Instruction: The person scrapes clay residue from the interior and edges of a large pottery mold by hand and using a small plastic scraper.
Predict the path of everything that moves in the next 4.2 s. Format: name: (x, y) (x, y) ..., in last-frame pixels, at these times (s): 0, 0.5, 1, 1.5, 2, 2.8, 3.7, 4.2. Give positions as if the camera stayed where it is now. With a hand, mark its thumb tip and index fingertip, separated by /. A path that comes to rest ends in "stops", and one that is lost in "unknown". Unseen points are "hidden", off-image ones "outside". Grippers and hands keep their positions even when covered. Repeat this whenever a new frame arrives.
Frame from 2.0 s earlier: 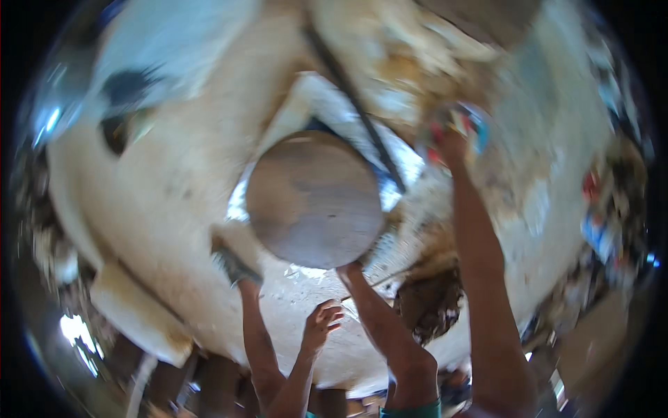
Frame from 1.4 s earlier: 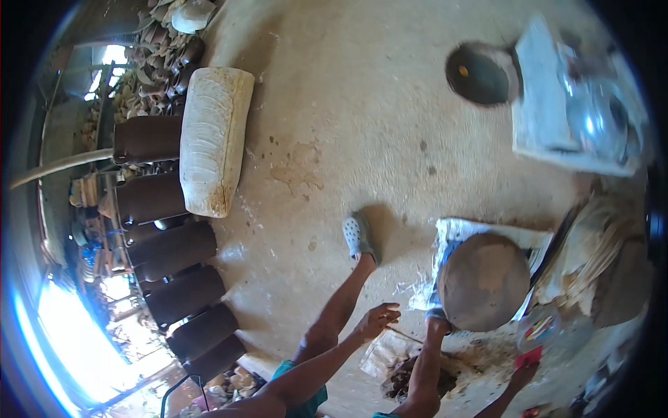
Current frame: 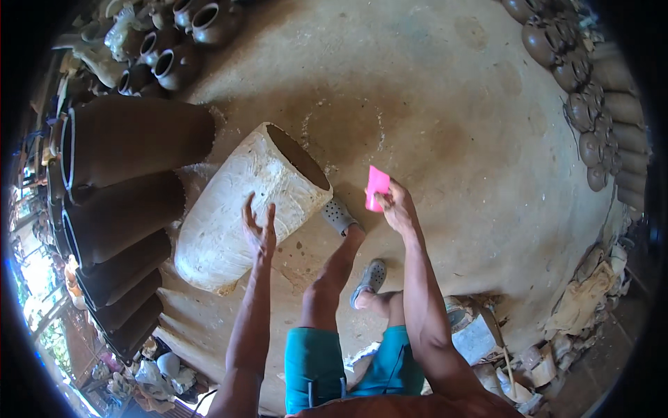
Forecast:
pink plastic scraper: (377, 188) (291, 121) (272, 134) (290, 170) (335, 203) (285, 123) (309, 150) (308, 156)
large white plaster pottery mold: (250, 207) (260, 193) (260, 194) (259, 193) (265, 193) (268, 192) (267, 199) (270, 199)
left hand: (271, 205)/(252, 194) (267, 150)/(252, 149) (264, 152)/(250, 152) (262, 151)/(249, 149) (262, 150)/(246, 150) (237, 158)/(242, 167) (233, 161)/(238, 166) (231, 159)/(237, 167)
right hand: (373, 192)/(373, 181) (295, 124)/(294, 121) (281, 136)/(275, 132) (307, 167)/(291, 160) (341, 198)/(332, 195) (295, 123)/(289, 119) (315, 154)/(307, 148) (315, 159)/(307, 154)

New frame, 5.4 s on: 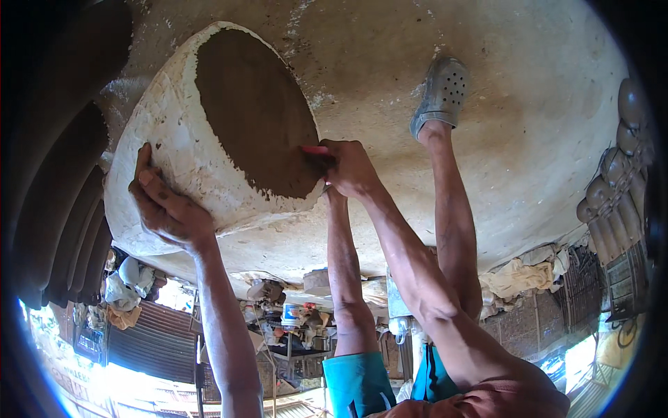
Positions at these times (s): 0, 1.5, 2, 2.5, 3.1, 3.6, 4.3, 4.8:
pink plastic scraper: (315, 152) (276, 44) (236, 34) (227, 127) (270, 160) (266, 41) (293, 75) (308, 125)
left hand: (139, 175)/(147, 147) (133, 184)/(125, 162) (136, 183)/(128, 160) (135, 182)/(130, 161) (134, 178)/(131, 158) (130, 176)/(127, 153) stops
right hand: (327, 165)/(310, 146) (272, 54)/(278, 55) (258, 42)/(251, 33) (269, 120)/(246, 109) (302, 154)/(282, 145) (286, 43)/(275, 36) (308, 84)/(300, 74) (324, 135)/(313, 124)

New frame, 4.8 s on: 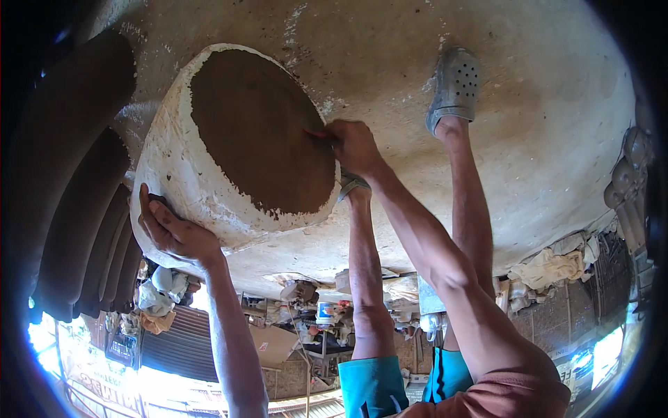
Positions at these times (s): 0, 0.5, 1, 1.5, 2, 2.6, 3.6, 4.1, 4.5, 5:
pink plastic scraper: (317, 134) (331, 121) (263, 211) (277, 399) (315, 375) (345, 334) (295, 336) (266, 304) (282, 290) (250, 288)
large white plaster pottery mold: (235, 153) (234, 156) (223, 165) (203, 170) (203, 170) (203, 170) (203, 170) (203, 170) (203, 170) (207, 179)
small dark lump of clay: (158, 202) (159, 197) (165, 190) (175, 203) (321, 322) (334, 318) hidden hidden hidden hidden
left hand: (149, 205)/(144, 184) (153, 203)/(145, 181) (170, 192)/(155, 175) (175, 208)/(166, 184) (282, 327)/(309, 286) (277, 314)/(270, 290) (147, 267)/(151, 254) (157, 280)/(153, 264) (134, 233)/(139, 217) (125, 183)/(134, 166)
right hand: (335, 142)/(323, 132) (338, 133)/(336, 131) (293, 188)/(295, 173) (344, 254)/(346, 230) (315, 320)/(323, 307) (330, 319)/(337, 314) (289, 324)/(294, 326) (266, 295)/(272, 291) (278, 283)/(293, 286) (241, 224)/(240, 217)

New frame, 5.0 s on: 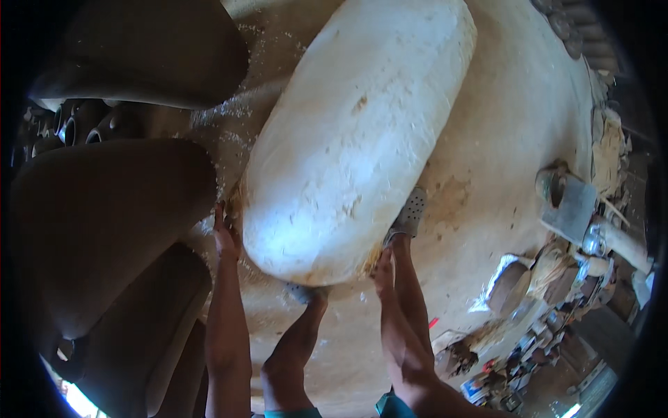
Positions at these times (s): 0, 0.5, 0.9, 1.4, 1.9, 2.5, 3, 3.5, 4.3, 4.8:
large white plaster pottery mold: (353, 141) (340, 177) (364, 154) (480, 53) outside outside hidden hidden hidden hidden
left hand: (216, 206)/(223, 201) (200, 195)/(209, 189) (229, 222)/(242, 213) (294, 209)/(272, 198) unknown
right hand: (390, 237)/(381, 238) (382, 253)/(371, 254) (411, 256)/(397, 258) (557, 205)/(538, 210) (608, 60)/(592, 71) unknown

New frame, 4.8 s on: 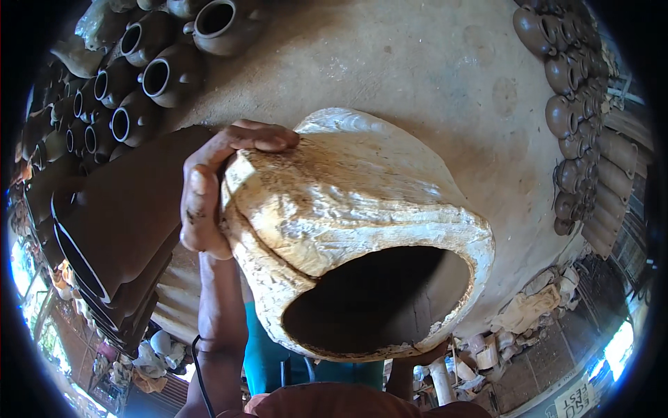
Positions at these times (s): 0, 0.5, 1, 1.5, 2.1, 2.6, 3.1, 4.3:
large white plaster pottery mold: (357, 235) (357, 248) (302, 251) (234, 227) (225, 208) (271, 180) (278, 158) (196, 148)
left hand: (190, 180)/(276, 147) (209, 209)/(270, 158) (146, 287)/(171, 239) (136, 271)/(140, 234) (130, 258)/(135, 220) (133, 280)/(158, 234) (121, 276)/(152, 225) (81, 196)/(110, 152)
right hand: (439, 353)/(463, 340) (425, 340)/(452, 338) (449, 339)/(456, 312) (503, 201)/(485, 153) (462, 145)/(424, 106) (531, 158)/(508, 145) (533, 145)/(504, 143) (448, 90)/(428, 98)

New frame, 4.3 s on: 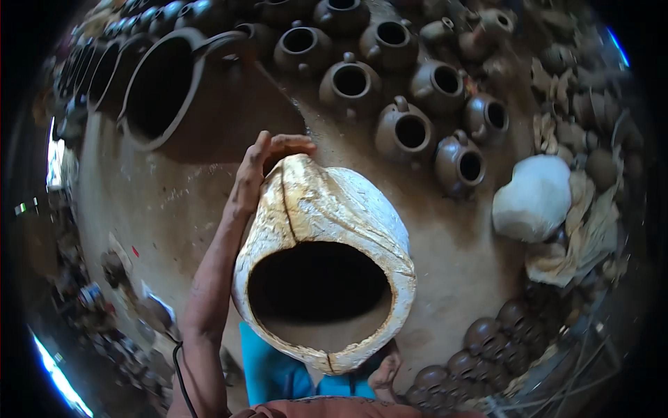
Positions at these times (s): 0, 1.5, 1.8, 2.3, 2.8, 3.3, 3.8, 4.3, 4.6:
large white plaster pottery mold: (326, 263) (329, 260) (319, 271) (326, 273) (325, 256) (320, 263) (329, 253) (337, 225) (330, 219)
left hand: (254, 135)/(297, 146) (353, 358)/(348, 336) (349, 367)/(343, 340) (319, 374)/(320, 349) (300, 368)/(306, 345) (314, 371)/(321, 351) (326, 368)/(333, 352) (312, 353)/(321, 340) (309, 350)/(320, 340)
right hand: (393, 350)/(386, 338) (292, 167)/(283, 173) (288, 171)/(277, 180) (278, 184)/(269, 193) (274, 189)/(268, 194) (289, 179)/(275, 187) (320, 155)/(301, 168) (411, 106)/(384, 115) (413, 105)/(390, 111)

